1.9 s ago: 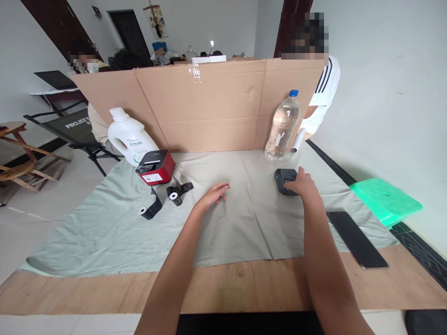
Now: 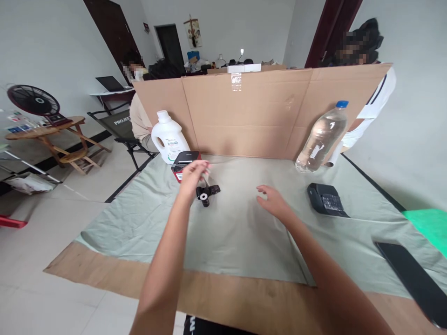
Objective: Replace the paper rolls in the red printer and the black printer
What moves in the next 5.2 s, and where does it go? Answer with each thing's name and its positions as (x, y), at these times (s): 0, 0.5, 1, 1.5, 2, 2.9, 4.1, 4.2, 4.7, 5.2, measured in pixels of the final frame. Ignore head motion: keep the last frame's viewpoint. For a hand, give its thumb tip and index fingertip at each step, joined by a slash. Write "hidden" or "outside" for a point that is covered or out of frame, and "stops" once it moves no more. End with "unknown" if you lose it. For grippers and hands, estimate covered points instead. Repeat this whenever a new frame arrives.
red printer with black lid: (184, 165) (188, 167) (192, 153) (262, 189) (261, 199) stops
left hand: (206, 164)/(207, 164) (182, 163)/(182, 163) (183, 152)/(186, 151) (247, 187)/(254, 187) (246, 198)/(253, 201) (240, 209)/(242, 201) (239, 220)/(238, 206) (239, 221)/(237, 207) (238, 219)/(237, 205) (238, 208)/(248, 203)
right hand: (258, 196)/(254, 189) (190, 174)/(192, 159) unknown

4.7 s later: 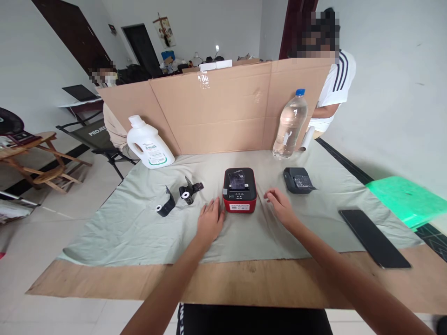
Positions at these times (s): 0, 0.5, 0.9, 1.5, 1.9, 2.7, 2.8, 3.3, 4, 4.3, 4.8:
black paper roll with white core: hidden hidden hidden hidden (239, 189) (238, 186) (237, 185) (223, 185) (213, 187) stops
left hand: (221, 211)/(219, 197) (217, 199)/(227, 193) (218, 195)/(228, 195) (219, 191)/(225, 196) (220, 198)/(233, 195) (218, 199)/(232, 194) (218, 198)/(231, 194) (210, 193)/(217, 188) (214, 190)/(214, 184) (215, 191)/(213, 183) (217, 192)/(215, 182)
right hand: (268, 192)/(266, 197) (256, 183)/(253, 172) (247, 175)/(242, 167) (248, 174)/(242, 167) (255, 162)/(245, 164) (243, 190)/(240, 186) (243, 189)/(241, 184) (225, 190)/(226, 183) (217, 187)/(218, 185) (219, 190)/(216, 183) (221, 187)/(216, 188)

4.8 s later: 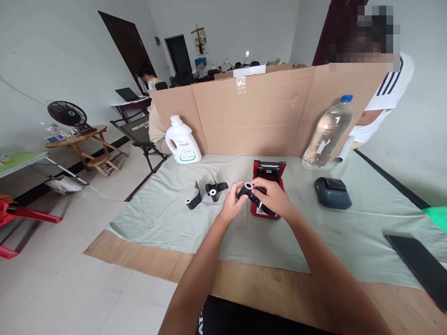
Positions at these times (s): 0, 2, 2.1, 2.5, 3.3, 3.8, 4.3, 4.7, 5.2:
black paper roll with white core: (247, 190) (178, 171) (181, 174) (191, 179) stops
black paper roll with white core: (192, 202) (192, 202) (192, 202) (192, 202) (192, 203) (220, 211) (245, 186) (264, 182) (267, 182)
left hand: (247, 194)/(245, 184) (183, 170)/(178, 165) (186, 173)/(181, 168) (193, 180)/(192, 175) (193, 206)/(192, 203) (227, 205)/(216, 206) (238, 188)/(234, 191) (260, 194)/(251, 181) (271, 186)/(262, 173)
right hand: (253, 189)/(248, 189) (220, 237)/(212, 234) (221, 235)/(213, 231) (221, 234)/(214, 232) (221, 232)/(213, 228) (222, 220)/(218, 204) (251, 193)/(247, 184) (270, 182)/(268, 181) (270, 185)/(270, 182)

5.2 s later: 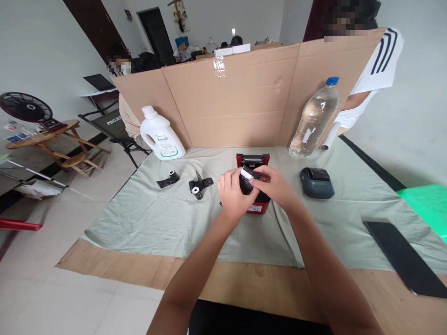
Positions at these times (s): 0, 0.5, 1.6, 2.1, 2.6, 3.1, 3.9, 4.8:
black paper roll with white core: (247, 178) (253, 182) (249, 190) (249, 190) (249, 190) (250, 186) stops
left hand: (253, 181)/(243, 168) (246, 204)/(241, 191) (241, 207)/(253, 204) (247, 216)/(254, 211) (241, 209)/(250, 205) (243, 210)/(251, 207) (249, 179)/(254, 173) (256, 213)/(258, 195)
right hand: (250, 181)/(251, 177) (259, 179)/(254, 176) (261, 164)/(256, 162) (269, 185)/(259, 178) (266, 175)/(259, 169) (256, 184)/(253, 189) (257, 179)/(256, 168) (272, 161)/(268, 154)

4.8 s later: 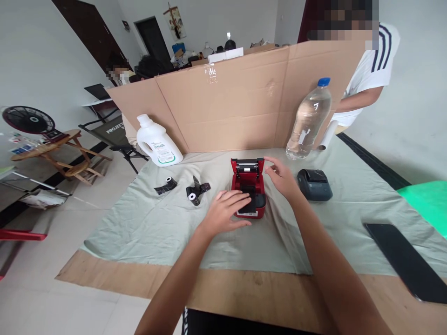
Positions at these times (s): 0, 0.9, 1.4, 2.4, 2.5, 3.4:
left hand: (251, 219)/(253, 200) (243, 220)/(254, 217) (243, 219)/(254, 216) (230, 198)/(238, 190) (230, 198)/(237, 189) (237, 203)/(241, 191)
right hand: (266, 165)/(262, 158) (260, 186)/(260, 173) (259, 188)/(256, 178) (259, 188)/(260, 175) (260, 188)/(261, 176) (265, 188)/(261, 181)

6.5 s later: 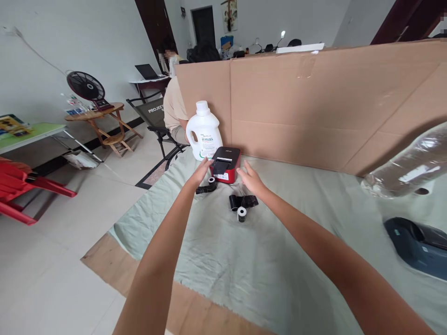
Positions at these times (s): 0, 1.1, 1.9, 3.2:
red printer with black lid: (226, 165) (235, 168) stops
small black printer: (419, 246) (351, 235) (335, 249) (337, 250)
left hand: (212, 162)/(210, 158) (296, 236)/(300, 228) (310, 258)/(320, 239) (308, 257)/(324, 240)
right hand: (238, 169)/(242, 159) (344, 250)/(383, 236) (324, 258)/(360, 246) (325, 259)/(362, 248)

